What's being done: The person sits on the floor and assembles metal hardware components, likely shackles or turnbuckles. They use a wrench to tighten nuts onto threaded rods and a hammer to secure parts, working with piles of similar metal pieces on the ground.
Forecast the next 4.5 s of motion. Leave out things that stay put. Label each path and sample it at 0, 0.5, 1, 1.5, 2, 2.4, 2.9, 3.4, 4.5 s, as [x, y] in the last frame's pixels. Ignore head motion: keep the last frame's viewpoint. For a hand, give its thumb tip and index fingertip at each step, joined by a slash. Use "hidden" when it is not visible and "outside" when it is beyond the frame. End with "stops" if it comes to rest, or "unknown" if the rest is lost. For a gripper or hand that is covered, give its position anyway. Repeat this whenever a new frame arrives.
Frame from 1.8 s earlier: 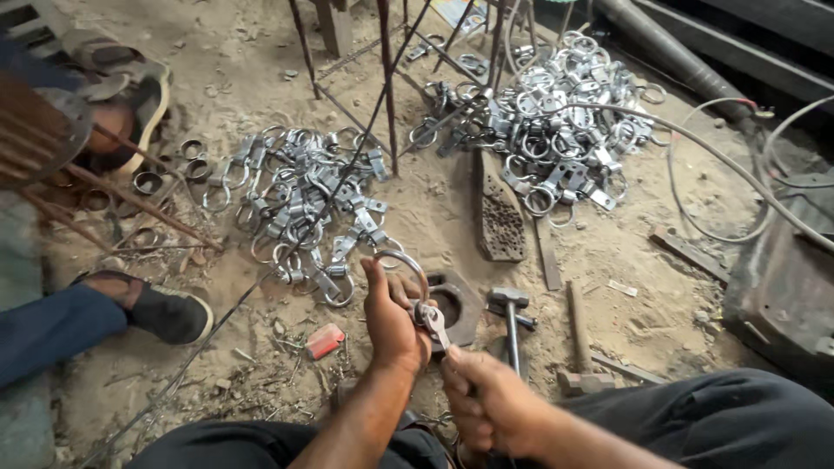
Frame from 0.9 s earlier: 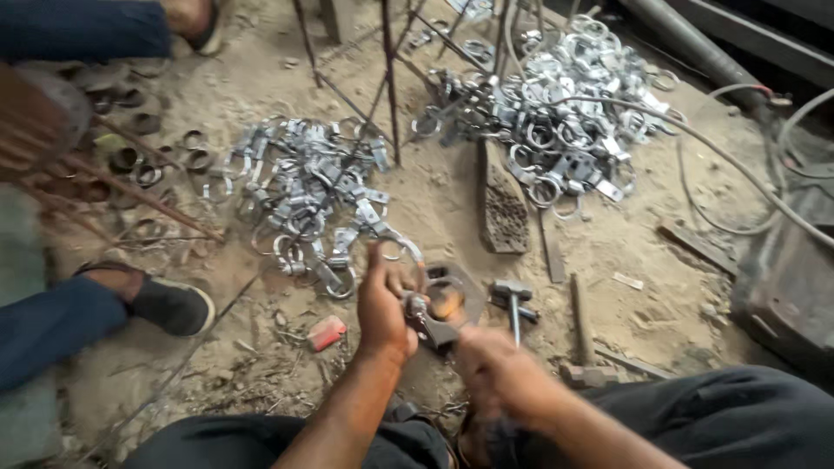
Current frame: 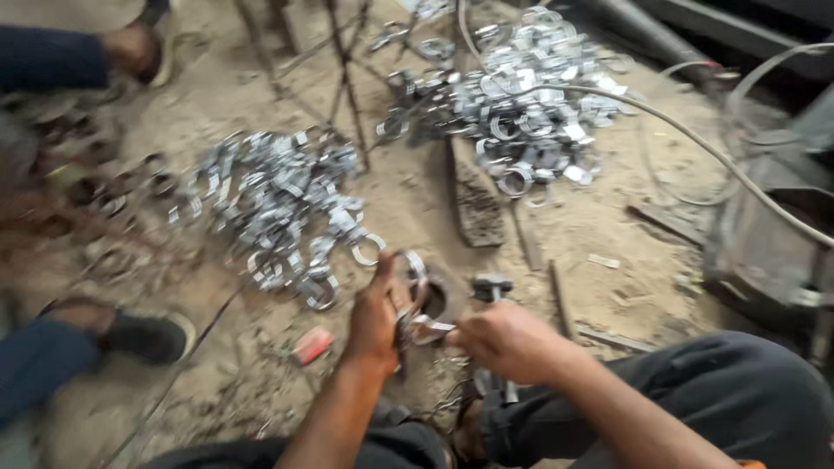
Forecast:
U-shaped steel shackle: [410, 276] [376, 274] [412, 277] [385, 291] [393, 297] [385, 294] [379, 295] [408, 292] [384, 275]
small steel wrench: [440, 327] [416, 333] [434, 328] [429, 333] [425, 337] [416, 335] [410, 337] [434, 337] hidden
steel strap bracket with sleeve: [404, 334] [398, 319] [400, 334] [391, 333] [390, 343] [382, 341] [376, 340] [405, 343] [396, 325]
small hex nut: [402, 310] [404, 311] [415, 325] [405, 335] [397, 344] [387, 342] [383, 342] hidden [402, 317]
left hand: [378, 256]/[392, 288] [331, 273]/[367, 303] [385, 252]/[390, 297] [368, 269]/[407, 283] [369, 283]/[394, 290] [364, 278]/[393, 292] [360, 281]/[388, 297] [382, 283]/[407, 289] [352, 270]/[378, 280]
right hand: [454, 343]/[473, 346] [434, 347]/[443, 390] [449, 340]/[478, 348] [453, 297]/[446, 312] outside outside outside outside [482, 300]/[464, 298]

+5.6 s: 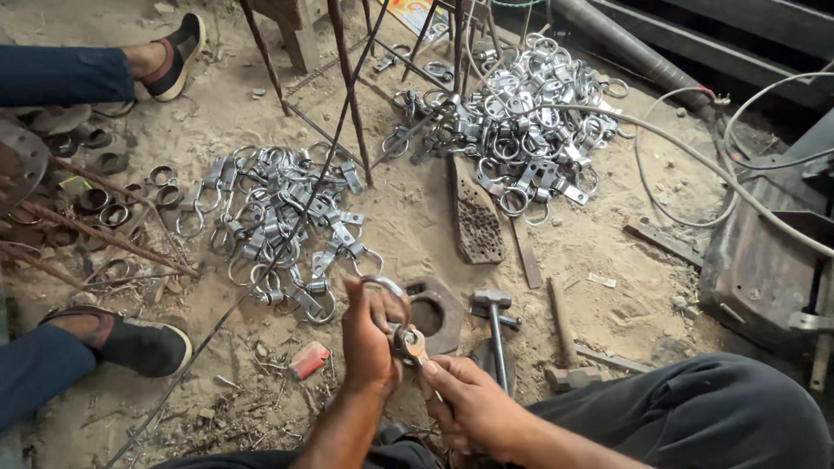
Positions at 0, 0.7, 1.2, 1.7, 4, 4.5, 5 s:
U-shaped steel shackle: [386, 297] [405, 299] [414, 298] [412, 300] [382, 286] [368, 289] [372, 289]
small steel wrench: [421, 357] [447, 343] hidden hidden hidden [448, 325] [460, 315]
steel strap bracket with sleeve: [396, 344] [407, 352] [414, 350] [412, 350] [388, 337] stops
small hex nut: [410, 339] [417, 342] [428, 344] [427, 341] hidden hidden hidden
left hand: [342, 283]/[374, 318] [366, 291]/[390, 323] [377, 291]/[401, 321] [377, 294]/[404, 326] [344, 282]/[370, 306] [337, 284]/[360, 291] [342, 286]/[369, 296]
right hand: [424, 367]/[428, 394] [424, 363]/[429, 353] [432, 346]/[433, 346] [440, 346]/[436, 338] unknown

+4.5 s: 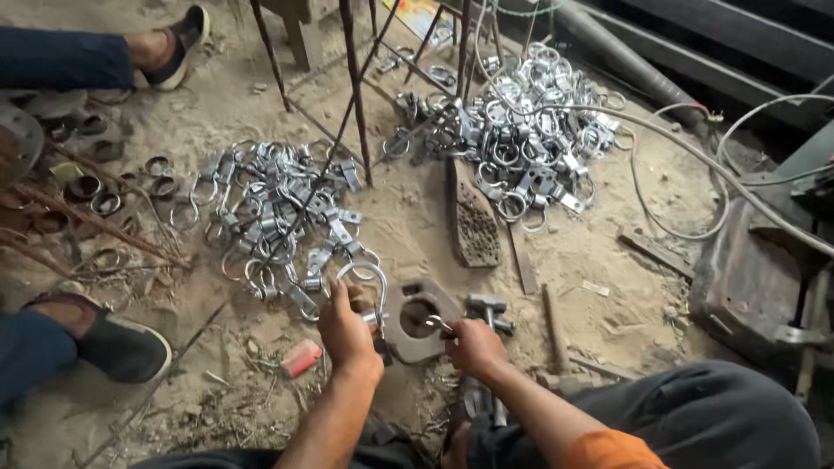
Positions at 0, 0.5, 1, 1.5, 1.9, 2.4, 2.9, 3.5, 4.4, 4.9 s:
U-shaped steel shackle: [365, 287] [370, 287] [371, 281] [390, 292] [397, 307] [417, 312] [436, 302] [437, 301] [433, 304] [430, 294]
small steel wrench: [443, 327] [455, 318] [442, 351] [428, 387] stops
steel strap bracket with sleeve: [375, 331] [381, 332] [378, 321] [390, 328] [400, 351] [422, 373] [441, 344] stops
left hand: [334, 281]/[357, 288] [340, 283]/[366, 294] [342, 278]/[366, 287] [358, 285]/[382, 291] [374, 299]/[393, 307] [409, 315]/[419, 323] [425, 332]/[425, 327] [424, 330]/[423, 337] [417, 323]/[417, 333] [419, 327]/[416, 335]
right hand: [444, 344]/[443, 335] [445, 324]/[449, 321] [438, 353]/[433, 344] [484, 259]/[479, 254] [478, 283]/[476, 274] [414, 339]/[415, 326] [440, 313]/[433, 316] [444, 316]/[438, 318] [438, 314]/[434, 317] [444, 311]/[434, 318]

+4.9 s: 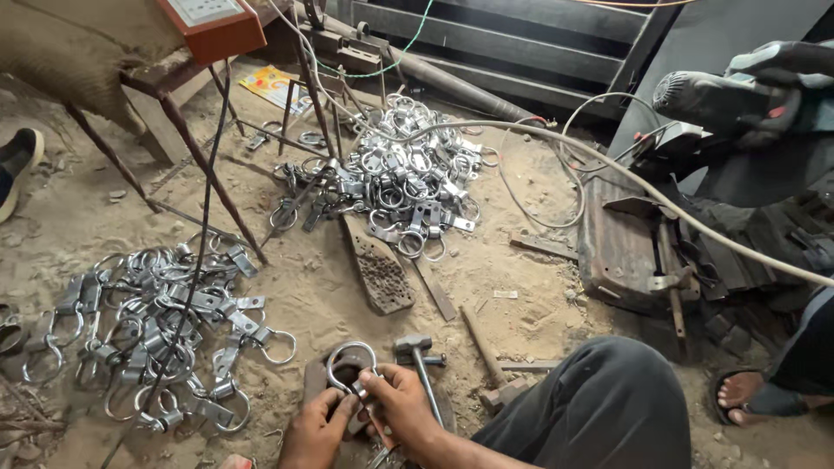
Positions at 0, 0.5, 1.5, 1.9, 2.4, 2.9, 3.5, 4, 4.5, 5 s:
U-shaped steel shackle: [351, 361] [348, 358] [368, 345] [370, 337] [373, 342] [348, 368] [332, 400] [337, 400] [372, 430] hidden
steel strap bracket with sleeve: [373, 404] [364, 400] [377, 367] [384, 362] [384, 369] [355, 422] [381, 374] [383, 371] [381, 396] [364, 436]
steel bolt: [356, 391] [347, 392] [344, 377] [325, 418] [371, 440] hidden hidden hidden hidden hidden
left hand: [351, 399]/[350, 407] [339, 385]/[355, 408] [326, 382]/[325, 387] [339, 410]/[327, 421] [355, 443]/[345, 439] [350, 405]/[349, 362] [331, 374]/[335, 359] [294, 367]/[347, 364] [364, 389]/[382, 406] unknown
right hand: [366, 375]/[359, 385] [360, 371]/[353, 382] [380, 349]/[376, 362] [388, 340]/[379, 351] [383, 343]/[378, 357] [345, 399]/[345, 407] [387, 337]/[368, 360] [391, 333]/[367, 355] [360, 408]/[351, 400] [358, 444]/[342, 432]

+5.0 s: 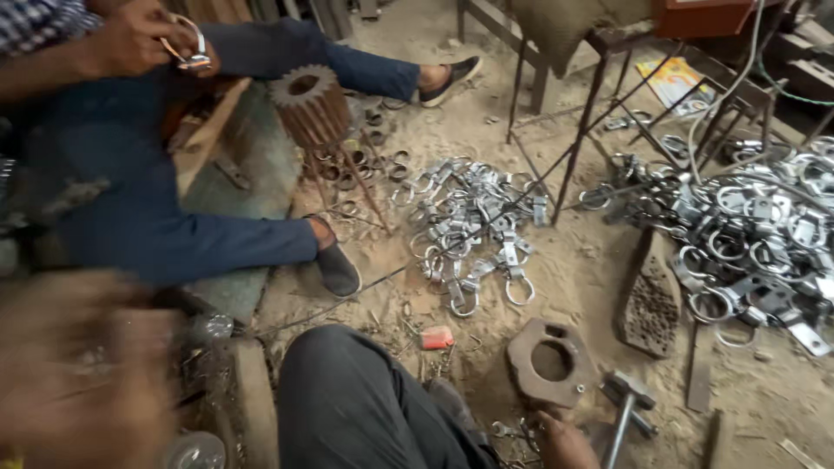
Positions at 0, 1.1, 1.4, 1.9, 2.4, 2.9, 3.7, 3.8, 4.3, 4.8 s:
steel strap bracket with sleeve: [536, 425] [556, 427] [564, 428] stops
green and clear plastic item: hidden hidden [502, 375] outside hidden hidden hidden hidden hidden hidden
left hand: [189, 285]/[147, 257] [648, 415]/[654, 346] outside/[684, 397] [631, 449]/[631, 398] [534, 413]/[538, 384] [505, 399]/[515, 368] [434, 430]/[434, 404] [462, 430]/[460, 404] [514, 352]/[508, 335] [528, 357]/[518, 341]
right hand: [529, 424]/[523, 403] [564, 453]/[537, 421] [548, 443]/[534, 412] outside outside outside outside outside [549, 451]/[562, 457] [549, 455]/[564, 457]

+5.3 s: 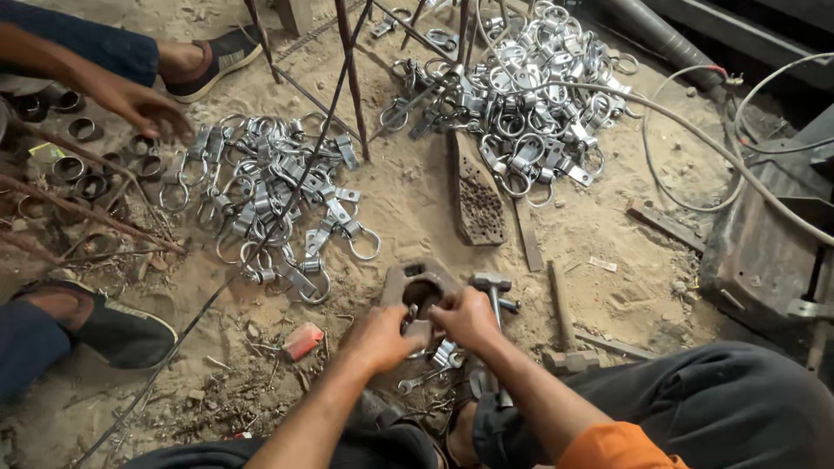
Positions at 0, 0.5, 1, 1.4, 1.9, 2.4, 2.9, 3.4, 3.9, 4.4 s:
U-shaped steel shackle: [412, 317] [399, 265] [401, 278] [397, 290] [381, 293] [385, 297] [409, 312] [416, 287] [425, 293] [424, 295]
steel-handled hammer: [494, 307] [494, 307] [494, 307] [494, 307] [494, 307] [494, 307] [494, 307] [483, 306] [487, 304] [506, 244]
left hand: [420, 336]/[403, 315] [407, 271]/[397, 261] [394, 256]/[394, 252] [383, 252]/[389, 257] [379, 250]/[390, 252] [385, 255]/[390, 255] [415, 308]/[413, 289] [409, 285]/[401, 277] [420, 296]/[410, 288] [417, 294]/[411, 294]
right hand: [434, 312]/[441, 317] [454, 308]/[459, 296] [451, 307]/[456, 302] [450, 309]/[456, 298] [446, 354]/[432, 349] [436, 351]/[440, 350] [415, 292]/[410, 281] [466, 278]/[470, 271] [484, 320]/[488, 308] [505, 287]/[492, 302]

